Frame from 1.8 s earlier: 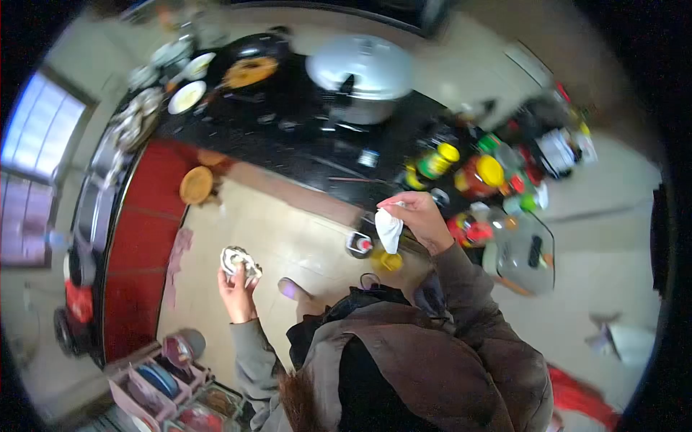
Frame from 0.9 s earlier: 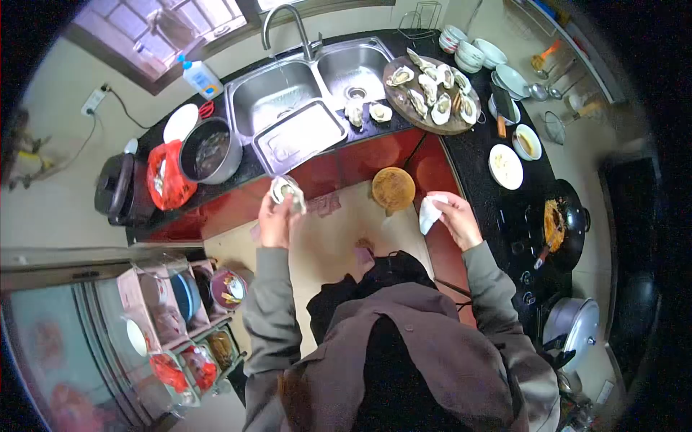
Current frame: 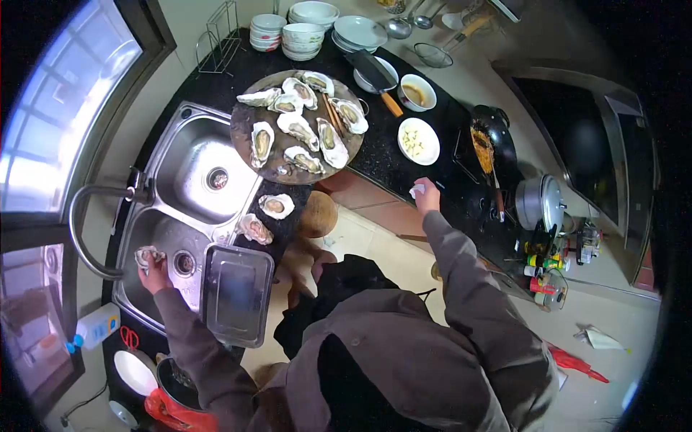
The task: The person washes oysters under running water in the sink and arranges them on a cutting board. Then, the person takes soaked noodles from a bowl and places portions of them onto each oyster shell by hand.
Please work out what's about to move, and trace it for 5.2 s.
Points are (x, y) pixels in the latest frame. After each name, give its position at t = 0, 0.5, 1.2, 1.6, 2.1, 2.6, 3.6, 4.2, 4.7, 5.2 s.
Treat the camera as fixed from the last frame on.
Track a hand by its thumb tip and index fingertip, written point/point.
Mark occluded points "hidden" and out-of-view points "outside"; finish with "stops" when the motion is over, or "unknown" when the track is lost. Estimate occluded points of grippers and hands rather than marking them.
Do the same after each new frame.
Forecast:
small round half-shell oyster: (149, 257) (182, 255) (197, 252) (229, 269) (243, 265) stops
white tissue: (416, 190) (428, 191) (442, 192) stops
broad half-shell oyster: (350, 116) (350, 116) (350, 116) (350, 116) (350, 116) (350, 116) (347, 106) (138, 253) (145, 274) (142, 270)
left hand: (149, 254)/(142, 254) (176, 258)/(180, 254) (188, 255)/(191, 250) (225, 267)/(212, 263) (241, 266)/(227, 263) (225, 268)/(209, 262) (128, 267)/(126, 260) (129, 272)/(132, 263) (143, 276)/(140, 281) (142, 275)/(139, 276)
right hand: (418, 189)/(416, 183) (426, 182)/(431, 172) (255, 187)/(245, 178) (223, 193)/(214, 185) (206, 197)/(198, 188) (284, 189)/(280, 182) (359, 116)/(358, 115) (148, 245)/(151, 242) (143, 271)/(149, 266) (142, 270)/(147, 264)

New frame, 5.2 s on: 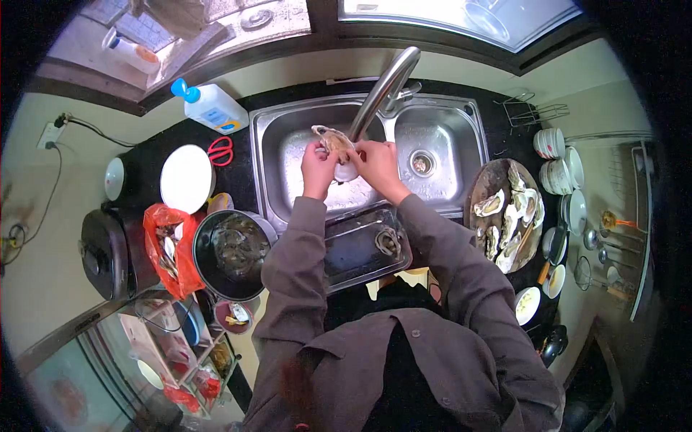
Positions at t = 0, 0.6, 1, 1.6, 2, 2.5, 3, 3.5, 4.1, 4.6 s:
broad half-shell oyster: (336, 145) (358, 147) (360, 163) (345, 150) (350, 158) (390, 175) (514, 233) (527, 254) stops
dark-edged half-shell oyster: (538, 210) (538, 210) (538, 210) (538, 210) (538, 210) (538, 210) (538, 210) (538, 210) (539, 209) (521, 180)
left hand: (337, 150)/(327, 144) (359, 152)/(353, 146) (357, 156)/(354, 151) (349, 143)/(345, 142) (350, 151)/(357, 154) (393, 172)/(384, 167) (345, 136)/(353, 128) (327, 115)/(329, 113) (339, 121)/(349, 115) (359, 130)/(370, 131)
right hand: (351, 152)/(358, 154) (367, 154)/(361, 143) (367, 155)/(364, 143) (378, 146)/(379, 145) (393, 150)/(393, 149) (410, 185)/(414, 186) (511, 249)/(508, 250) (523, 265)/(522, 267) (535, 218)/(550, 210) (518, 197)/(539, 177)

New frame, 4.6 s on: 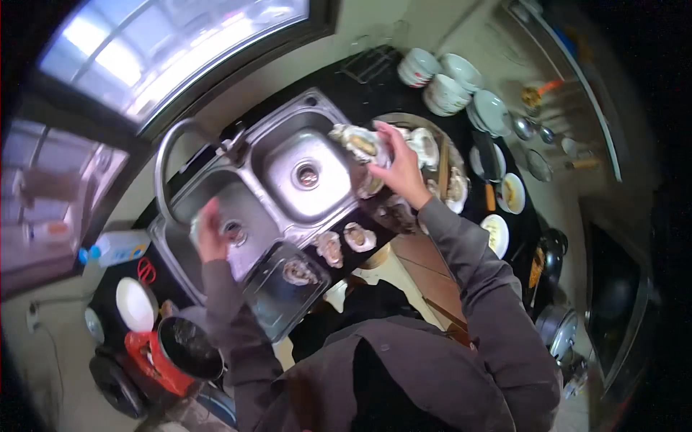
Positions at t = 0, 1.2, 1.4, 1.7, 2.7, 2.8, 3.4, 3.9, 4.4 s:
dark-edged half-shell oyster: (362, 145) (194, 234) (201, 232) (193, 233) (210, 225) (213, 224) (244, 221) (326, 174) (448, 145)
left hand: (201, 210)/(215, 200) (195, 230)/(196, 226) (203, 230)/(204, 225) (193, 227)/(198, 223) (205, 222)/(209, 220) (209, 222)/(213, 220) (243, 217)/(252, 207) (303, 179)/(313, 173) (233, 210)/(239, 199)
right hand: (372, 164)/(382, 125) (212, 233)/(196, 227) (211, 232)/(193, 226) (225, 242)/(204, 235) (233, 240)/(219, 233) (236, 236)/(223, 229) (252, 221)/(253, 215) (355, 182)/(356, 180) (457, 154)/(458, 155)

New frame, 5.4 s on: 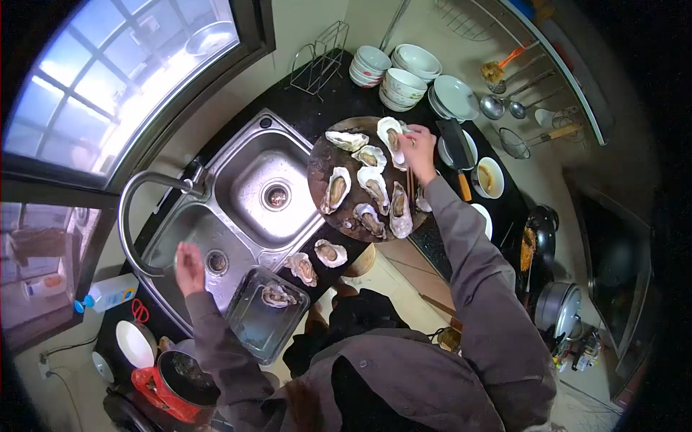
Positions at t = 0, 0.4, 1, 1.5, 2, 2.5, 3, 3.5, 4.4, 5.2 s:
long white half-shell oyster: (393, 141) (228, 232) (181, 272) (177, 273) (176, 267) (174, 268) (173, 261) (182, 268) (190, 265) (215, 243)
left hand: (174, 252)/(179, 247) (208, 255)/(218, 242) (185, 282)/(183, 272) (182, 279)/(181, 267) (183, 276)/(181, 264) (182, 277)/(181, 264) (177, 274)/(174, 263) (187, 266)/(193, 263) (184, 254)/(192, 254) (206, 244)/(211, 241)
right hand: (396, 139)/(399, 138) (234, 226)/(238, 223) (181, 263)/(185, 260) (182, 264)/(175, 254) (184, 271)/(174, 260) (182, 268)/(171, 255) (188, 268)/(189, 257) (189, 271)/(194, 265) (202, 273)/(205, 258) (362, 135)/(365, 134)

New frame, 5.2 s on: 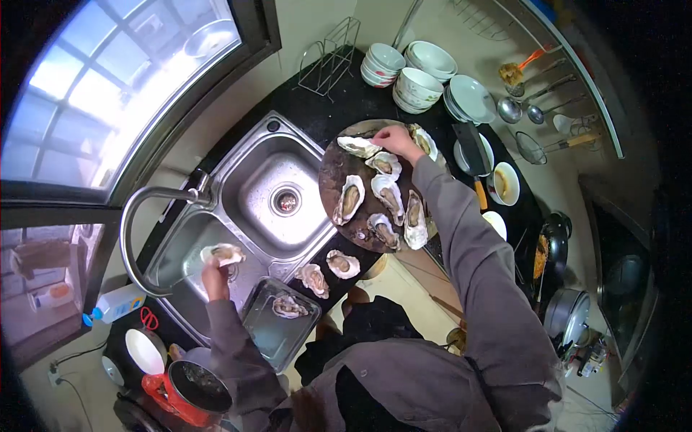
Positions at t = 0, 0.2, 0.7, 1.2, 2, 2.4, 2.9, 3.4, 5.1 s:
long white half-shell oyster: (223, 255) (256, 216) (333, 148) (343, 145) stops
wide white half-shell oyster: (359, 146) (354, 149) (389, 120) (406, 136) (219, 247) (206, 277) (204, 273) (195, 281) (197, 279)
left hand: (214, 255)/(219, 252) (241, 219)/(247, 219) (319, 150)/(319, 158) (334, 140)/(326, 140) (181, 274)/(187, 261) (189, 281)/(189, 281) (191, 277)/(188, 283) (179, 293)/(177, 298) (187, 288)/(186, 289)
right hand: (376, 140)/(378, 138) (370, 136)/(374, 134) (416, 112)/(422, 113) (433, 132)/(439, 134) (228, 235)/(235, 230) (201, 268)/(205, 264) (194, 263)/(197, 256) (189, 270)/(190, 260) (189, 288)/(182, 278)

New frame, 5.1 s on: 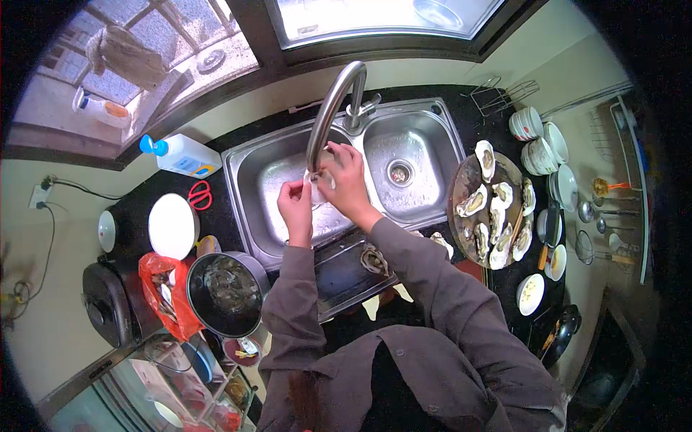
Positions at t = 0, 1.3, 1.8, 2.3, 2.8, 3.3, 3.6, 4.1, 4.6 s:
wide white half-shell oyster: (319, 181) (322, 175) (330, 164) (328, 173) (337, 169) (350, 166) (423, 171) (526, 177) (519, 178)
left hand: (308, 182)/(305, 183) (311, 187)/(307, 186) (311, 172)/(308, 171) (314, 182)/(313, 173) (320, 178)/(321, 175) (323, 181)/(325, 175) (342, 181)/(341, 180) (512, 185)/(513, 180) (513, 181)/(510, 180)
right hand: (321, 181)/(325, 167) (331, 187)/(330, 165) (352, 155)/(358, 143) (342, 161)/(352, 155) (352, 160)/(362, 153) (364, 161)/(375, 157) (443, 167)/(451, 169) (539, 184)/(542, 190) (530, 188)/(532, 196)

